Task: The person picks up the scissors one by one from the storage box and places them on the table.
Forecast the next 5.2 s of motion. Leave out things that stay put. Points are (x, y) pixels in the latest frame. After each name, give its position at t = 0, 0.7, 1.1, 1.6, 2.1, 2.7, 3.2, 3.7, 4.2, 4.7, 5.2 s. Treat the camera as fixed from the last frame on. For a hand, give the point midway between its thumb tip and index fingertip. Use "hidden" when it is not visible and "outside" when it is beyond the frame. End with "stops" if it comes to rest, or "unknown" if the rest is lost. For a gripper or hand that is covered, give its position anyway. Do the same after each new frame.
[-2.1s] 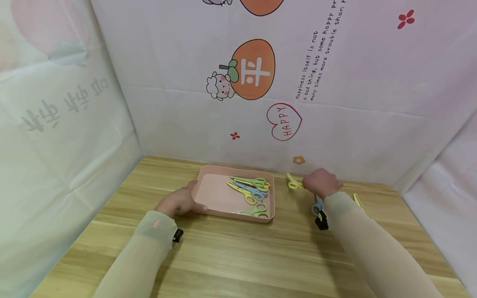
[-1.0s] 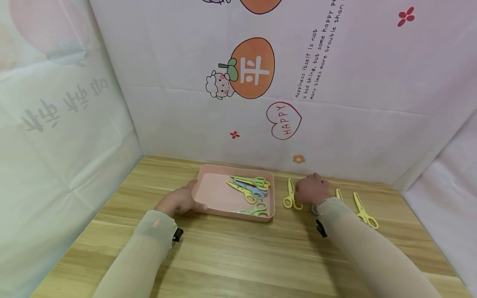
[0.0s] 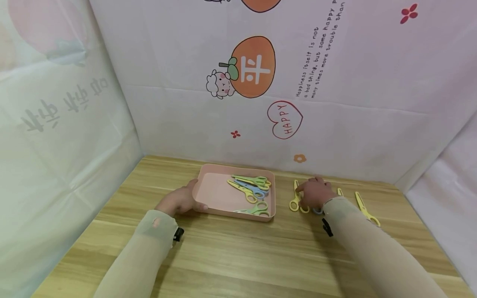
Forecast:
green scissors: (253, 180) (253, 180) (253, 180) (253, 180) (253, 180) (251, 183) (254, 181) (254, 191) (255, 192) (265, 182) (276, 193)
right hand: (301, 198) (303, 198) (303, 199) (299, 190) (269, 183) (262, 194) (272, 178) (268, 192) (271, 196) (284, 186) unknown

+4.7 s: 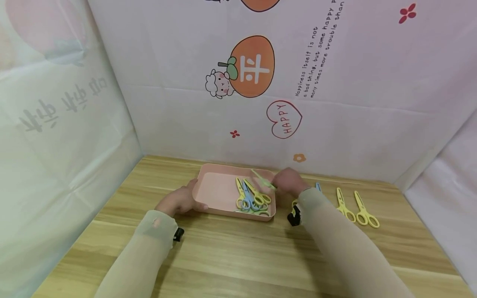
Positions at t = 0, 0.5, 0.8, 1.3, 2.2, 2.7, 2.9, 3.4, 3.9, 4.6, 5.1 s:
green scissors: (265, 181) (275, 193) (283, 200) (281, 225) (313, 250) (369, 261) (374, 257) (376, 250) stops

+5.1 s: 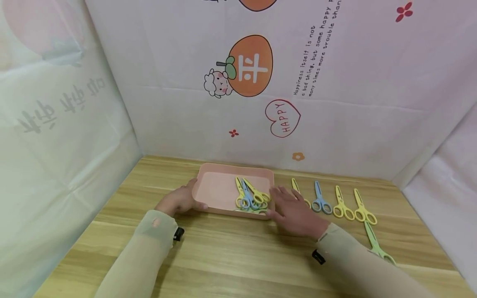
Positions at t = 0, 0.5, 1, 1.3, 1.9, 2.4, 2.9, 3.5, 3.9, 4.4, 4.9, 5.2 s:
yellow scissors: (257, 193) (257, 193) (257, 192) (257, 192) (262, 182) (283, 187) (284, 222) (284, 230) (296, 245) (338, 250) (349, 245) (348, 242)
right hand: (274, 199) (265, 198) (270, 192) (271, 194) (278, 188) (301, 190) (301, 223) (290, 236) (301, 253) (346, 260) (354, 250) (355, 246)

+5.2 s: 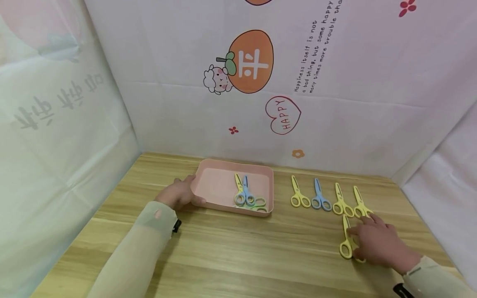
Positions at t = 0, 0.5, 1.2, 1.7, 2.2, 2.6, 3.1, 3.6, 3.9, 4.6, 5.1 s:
yellow scissors: (349, 240) (348, 238) (331, 223) stops
blue scissors: (246, 192) (246, 192) (246, 192) (246, 192) (239, 183) (239, 183) (266, 168) (275, 202) (272, 217) (282, 230) (314, 240)
right hand: (355, 244) (355, 242) (304, 202) (238, 199) (249, 194) (254, 192) (275, 183) (289, 217) (286, 230) (299, 237) (328, 250)

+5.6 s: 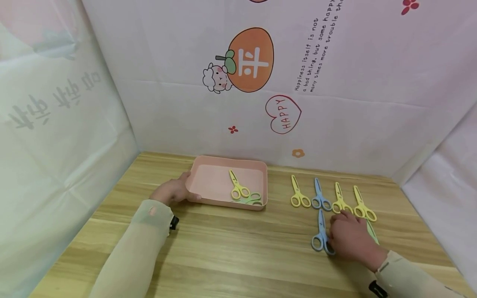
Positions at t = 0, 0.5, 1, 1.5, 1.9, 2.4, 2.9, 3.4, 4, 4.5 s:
blue scissors: (322, 233) (323, 232) (321, 214) stops
yellow scissors: (237, 186) (237, 186) (237, 186) (237, 186) (237, 185) (237, 185) (246, 175) (277, 180) (277, 230) (282, 235)
right hand: (336, 242) (334, 233) (270, 204) (243, 199) (256, 189) (253, 190) (264, 180) (295, 185) (297, 235) (284, 245)

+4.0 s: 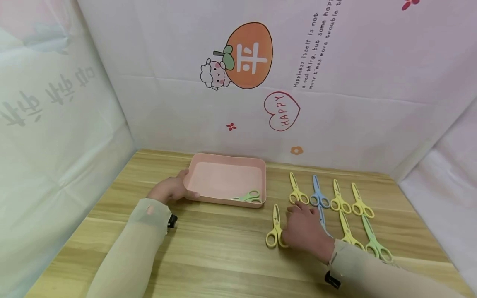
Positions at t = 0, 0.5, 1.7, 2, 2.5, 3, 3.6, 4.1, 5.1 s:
yellow scissors: (277, 228) (281, 233) (296, 227) (296, 226) (294, 234) stops
green scissors: (247, 198) (247, 198) (247, 198) (247, 198) (247, 198) (233, 192) (237, 191) (247, 174) hidden
right hand: (295, 233) (283, 243) (298, 233) (297, 230) (253, 206) (241, 201) (254, 189) (267, 179) unknown

